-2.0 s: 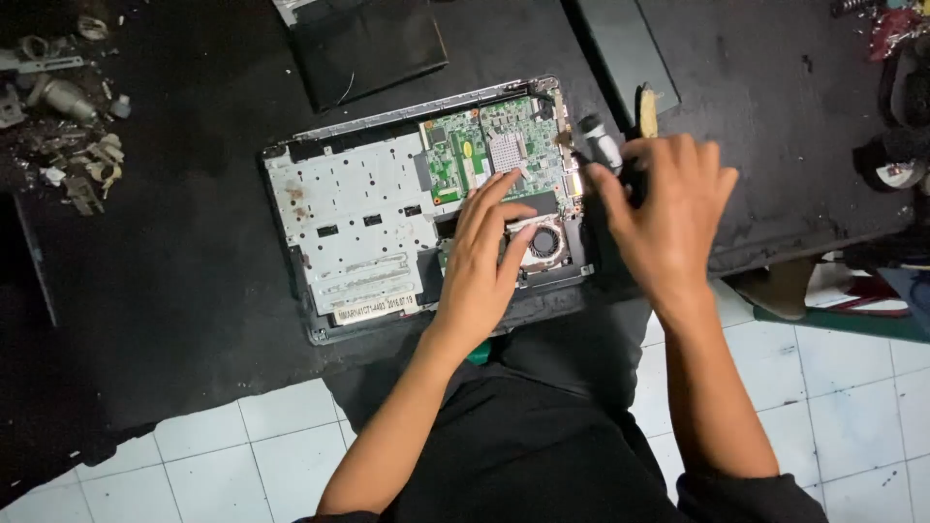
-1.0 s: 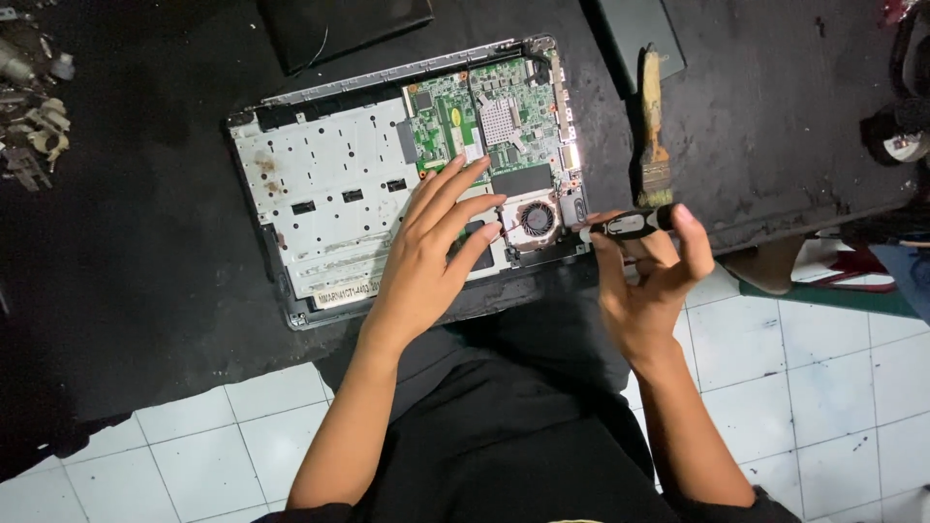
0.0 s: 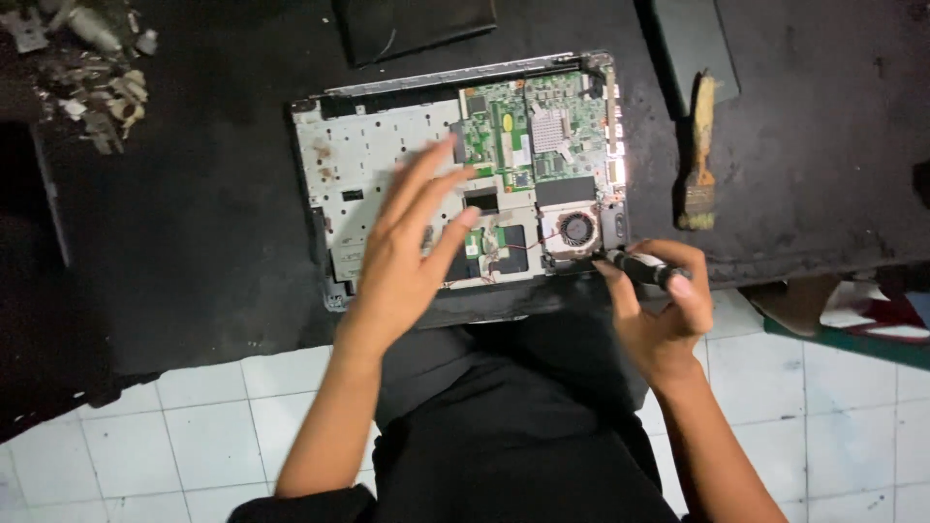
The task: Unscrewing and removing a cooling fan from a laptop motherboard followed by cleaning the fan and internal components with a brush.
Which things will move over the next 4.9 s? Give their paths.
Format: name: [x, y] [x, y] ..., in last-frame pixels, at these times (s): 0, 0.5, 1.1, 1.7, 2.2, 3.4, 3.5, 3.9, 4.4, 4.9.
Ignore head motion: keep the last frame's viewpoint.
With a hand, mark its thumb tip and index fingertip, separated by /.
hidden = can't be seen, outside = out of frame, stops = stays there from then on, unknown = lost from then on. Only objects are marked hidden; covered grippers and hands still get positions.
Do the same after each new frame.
black and white screwdriver: [642, 269] [653, 261] [649, 257] [657, 262] [657, 268] [750, 277] [762, 272] [694, 264] [709, 280] [714, 279]
left hand: [474, 216]/[476, 169] [431, 216]/[396, 150] [431, 217]/[397, 150] [430, 217]/[399, 149] [430, 216]/[400, 148] [614, 270]/[617, 267] [602, 262]/[604, 251] [618, 50]/[615, 41] [687, 12]/[694, 3] [604, 76]/[613, 69]
right hand: [607, 262]/[671, 285] [614, 262]/[696, 264] [632, 264]/[682, 270] [616, 260]/[690, 274] [624, 262]/[695, 285] [698, 273]/[854, 278] [708, 265]/[866, 276] [648, 272]/[758, 256] [666, 289]/[770, 277] [664, 281]/[782, 280]

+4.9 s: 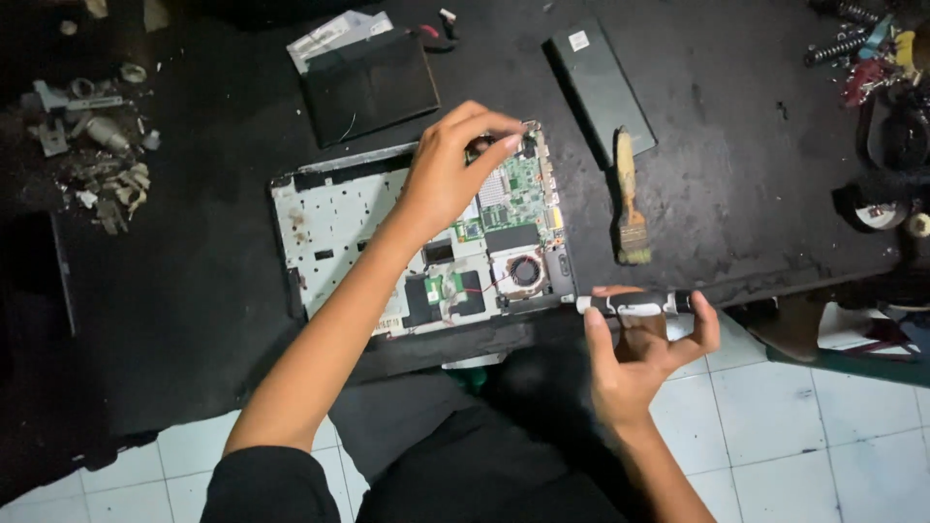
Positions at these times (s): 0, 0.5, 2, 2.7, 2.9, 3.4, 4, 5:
black and white screwdriver: [632, 304] [582, 285] [511, 301] [508, 299] [506, 295] [499, 299] [511, 295] [512, 303]
left hand: [514, 139]/[525, 132] [473, 273]/[476, 236] stops
right hand: [593, 310]/[685, 300] [556, 295]/[637, 278] [501, 304]/[521, 302] [508, 301]/[511, 294] [501, 298]/[514, 291] [500, 301]/[503, 299] [501, 301]/[523, 295] [498, 313]/[531, 309]

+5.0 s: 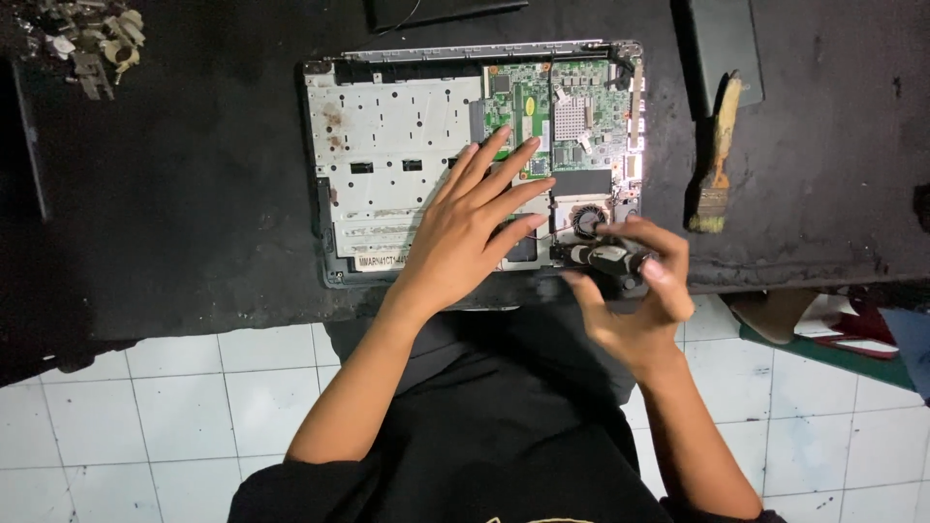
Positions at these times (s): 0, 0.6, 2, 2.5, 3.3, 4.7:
black and white screwdriver: [604, 259] [652, 238] [632, 243] [667, 237] [635, 209] [617, 217]
left hand: [542, 220]/[556, 178] [542, 224]/[551, 212] [538, 217]/[546, 200] [542, 222]/[553, 205] [545, 182]/[544, 175] outside
right hand: [571, 266]/[645, 270] [610, 243]/[714, 232] [593, 249]/[678, 241] [624, 239]/[737, 231] [590, 224]/[706, 198] [580, 233]/[662, 217]

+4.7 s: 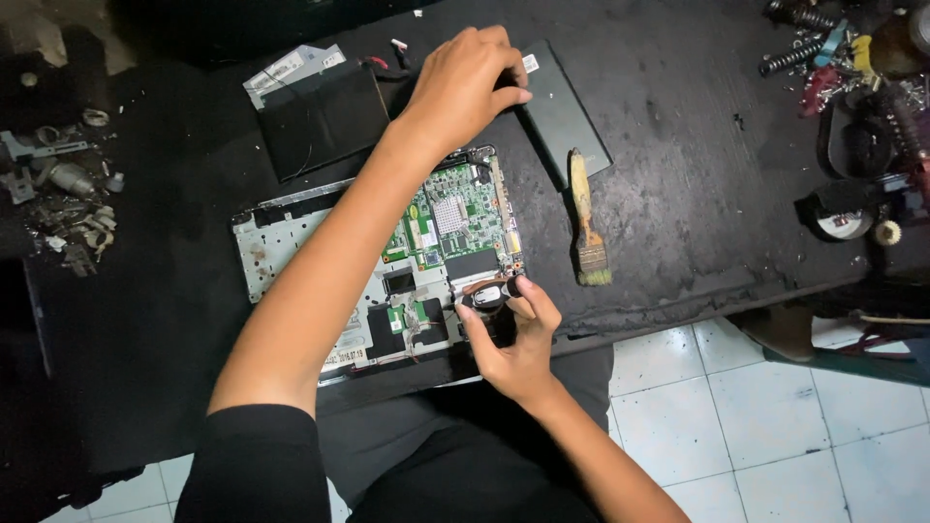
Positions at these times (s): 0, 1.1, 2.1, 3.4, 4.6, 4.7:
black and white screwdriver: [487, 295] [487, 296] [618, 358] [579, 214] [534, 240] [534, 240]
laptop cooling fan: hidden hidden [471, 308] [338, 327] [320, 281] [317, 283]
wooden-handled paintbrush: [586, 221] [586, 221] [586, 221] [577, 205] [418, 288] [417, 291]
left hand: [526, 94]/[517, 87] [537, 79]/[546, 56] [483, 308]/[464, 280] [349, 318]/[364, 284] [316, 295]/[320, 258] [312, 293]/[316, 256]
right hand: [468, 312]/[514, 291] [466, 312]/[510, 292] [597, 352]/[696, 354] [563, 220]/[591, 224] [400, 290]/[398, 279] [398, 293]/[390, 281]

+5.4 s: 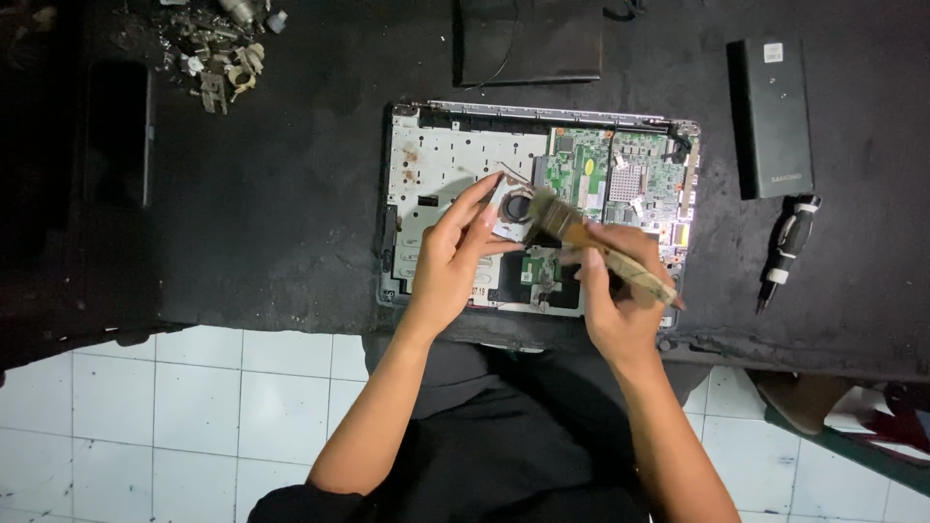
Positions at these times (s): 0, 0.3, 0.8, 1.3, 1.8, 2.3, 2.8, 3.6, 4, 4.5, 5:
wooden-handled paintbrush: [602, 250] [598, 262] [607, 253] [588, 256] [582, 253] [584, 249] [587, 245] [590, 244] [596, 263] [593, 261] [602, 251]
left hand: [486, 214]/[497, 174] [484, 212]/[492, 175] [486, 215]/[497, 175] [490, 215]/[505, 177] [492, 216]/[509, 177] [490, 214]/[514, 176] [492, 222]/[512, 186] [491, 225]/[511, 188] [489, 224]/[505, 187] [486, 214]/[498, 172] [481, 212]/[488, 166]
right hand: [589, 246]/[585, 232] [597, 252]/[589, 244] [601, 243]/[598, 249] [583, 250]/[586, 241] [576, 249]/[575, 238] [575, 248]/[579, 234] [580, 248]/[584, 234] [583, 246]/[585, 231] [584, 254]/[585, 245] [586, 255]/[584, 243] [598, 247]/[595, 233]

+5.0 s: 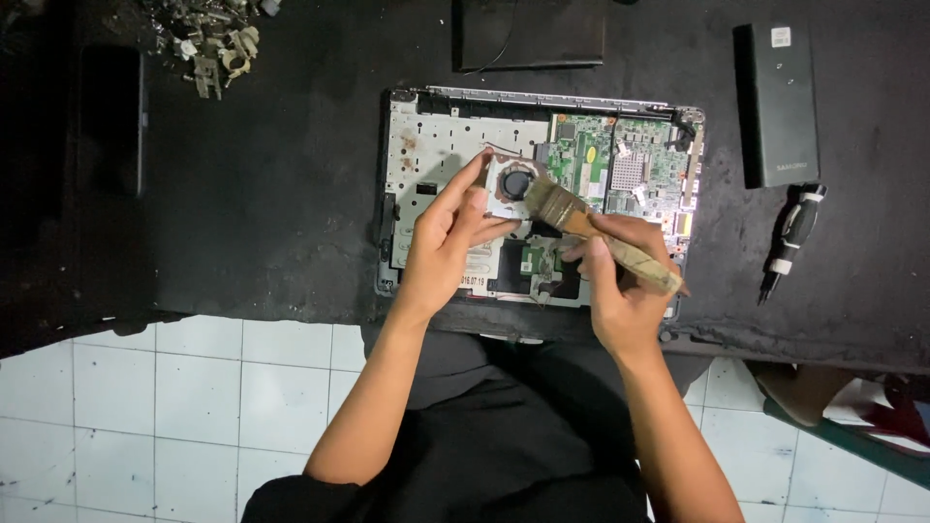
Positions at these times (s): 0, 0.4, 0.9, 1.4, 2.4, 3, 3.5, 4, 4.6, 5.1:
laptop cooling fan: [513, 185] [503, 178] [519, 209] [504, 197] [486, 227] stops
wooden-handled paintbrush: [603, 240] [591, 256] [606, 244] [615, 241] [584, 274] [593, 269] [597, 259] [603, 263] [589, 271] [594, 260]
left hand: [480, 199]/[487, 153] [468, 199]/[477, 165] [486, 203]/[509, 180] [468, 196]/[487, 165] [452, 234]/[505, 246] [439, 233]/[444, 217] [446, 213]/[473, 232] [436, 196]/[489, 282] [434, 202]/[482, 284] [433, 202]/[481, 285]
right hand: [599, 236]/[596, 221] [583, 253]/[583, 238] [605, 247]/[607, 229] [609, 240]/[611, 228] [576, 265]/[576, 251] [585, 263]/[584, 255] [603, 257]/[602, 241] [602, 260]/[597, 248] [586, 271]/[577, 260] [588, 263]/[583, 249]

